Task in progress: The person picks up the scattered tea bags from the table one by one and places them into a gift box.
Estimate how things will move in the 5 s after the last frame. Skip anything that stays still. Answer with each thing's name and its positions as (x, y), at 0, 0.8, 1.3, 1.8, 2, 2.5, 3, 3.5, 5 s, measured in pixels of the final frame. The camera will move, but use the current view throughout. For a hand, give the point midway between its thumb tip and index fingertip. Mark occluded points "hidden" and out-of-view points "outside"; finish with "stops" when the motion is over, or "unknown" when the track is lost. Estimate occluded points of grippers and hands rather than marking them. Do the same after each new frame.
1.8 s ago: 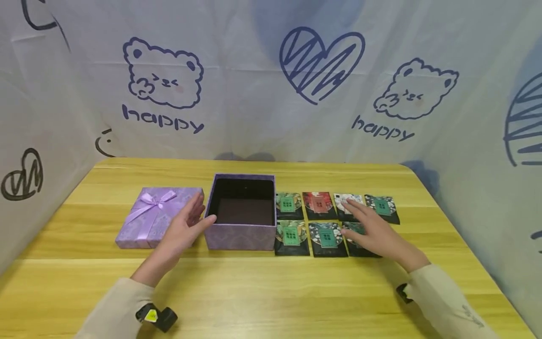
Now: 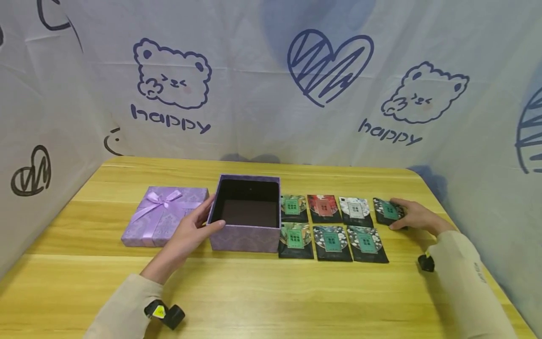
dark green floral tea bag: (389, 212) (389, 211) (370, 206) (351, 206) (345, 203) (336, 203) (317, 201) (298, 191) (237, 197)
right hand: (381, 211) (378, 210) (361, 205) (344, 203) (338, 201) (329, 200) (311, 200) (294, 190) (233, 195)

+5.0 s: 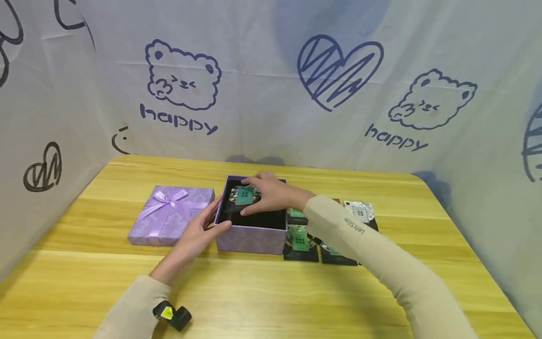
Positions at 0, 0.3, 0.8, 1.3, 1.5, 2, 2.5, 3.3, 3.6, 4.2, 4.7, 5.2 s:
dark green floral tea bag: (245, 199) (244, 204) (242, 215) stops
right hand: (241, 196) (239, 202) (236, 204) (245, 192) (253, 190) (287, 192) (323, 210) (359, 234) (362, 239) (363, 245) stops

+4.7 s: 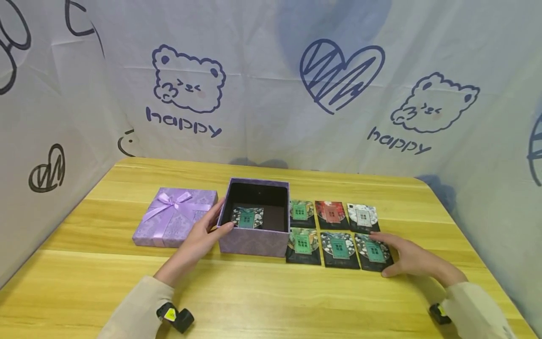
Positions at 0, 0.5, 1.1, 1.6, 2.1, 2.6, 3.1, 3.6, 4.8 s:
dark green floral tea bag: (374, 252) (376, 250) (369, 239) (354, 235) (342, 230) (330, 219) (320, 212) (304, 206) (262, 193)
right hand: (366, 249) (366, 247) (360, 236) (348, 233) (336, 227) (324, 218) (315, 211) (299, 204) (259, 192)

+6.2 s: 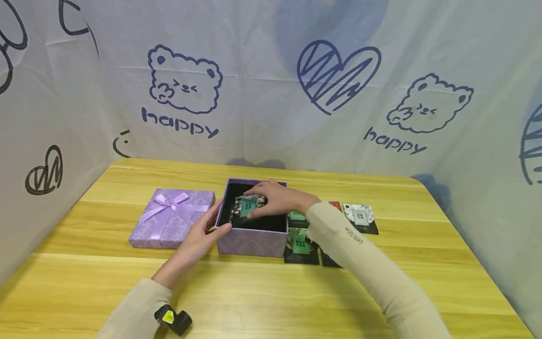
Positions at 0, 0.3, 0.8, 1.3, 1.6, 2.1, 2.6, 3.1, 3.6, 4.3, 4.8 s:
dark green floral tea bag: (248, 208) (246, 219) stops
right hand: (246, 203) (247, 200) (263, 190) (297, 189) (315, 198) (333, 206) (348, 211) (354, 214) (356, 217) (355, 217) (356, 212)

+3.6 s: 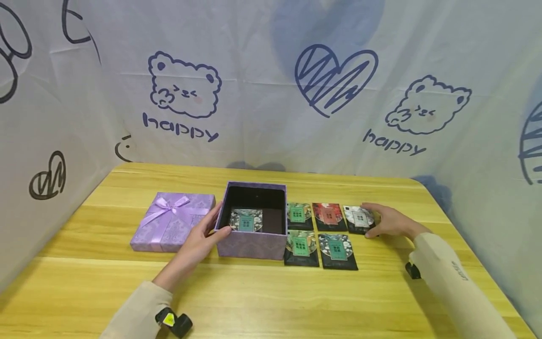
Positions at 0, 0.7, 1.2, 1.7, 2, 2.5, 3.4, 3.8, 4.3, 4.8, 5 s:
white floral tea bag: (359, 219) (360, 218) (361, 215) (352, 211) (344, 212) (337, 208) (312, 196) (296, 197) (275, 206) (265, 208) (263, 205)
right hand: (356, 219) (355, 219) (356, 214) (348, 209) (341, 209) (334, 206) (311, 194) (295, 195) (275, 203) (264, 205) (262, 203)

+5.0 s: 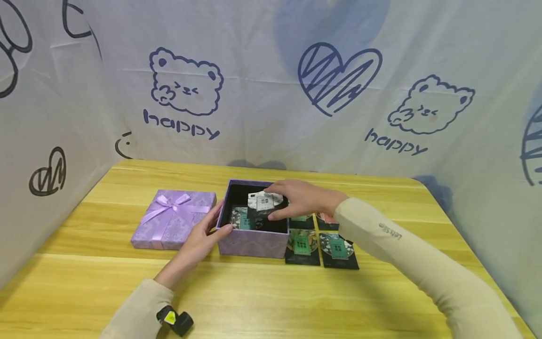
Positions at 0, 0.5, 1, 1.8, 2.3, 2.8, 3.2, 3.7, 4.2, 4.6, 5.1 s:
white floral tea bag: (265, 204) (259, 208) (260, 211) (266, 222) stops
right hand: (264, 202) (258, 205) (258, 207) (269, 193) (292, 196) (310, 213) (322, 229) (333, 245) stops

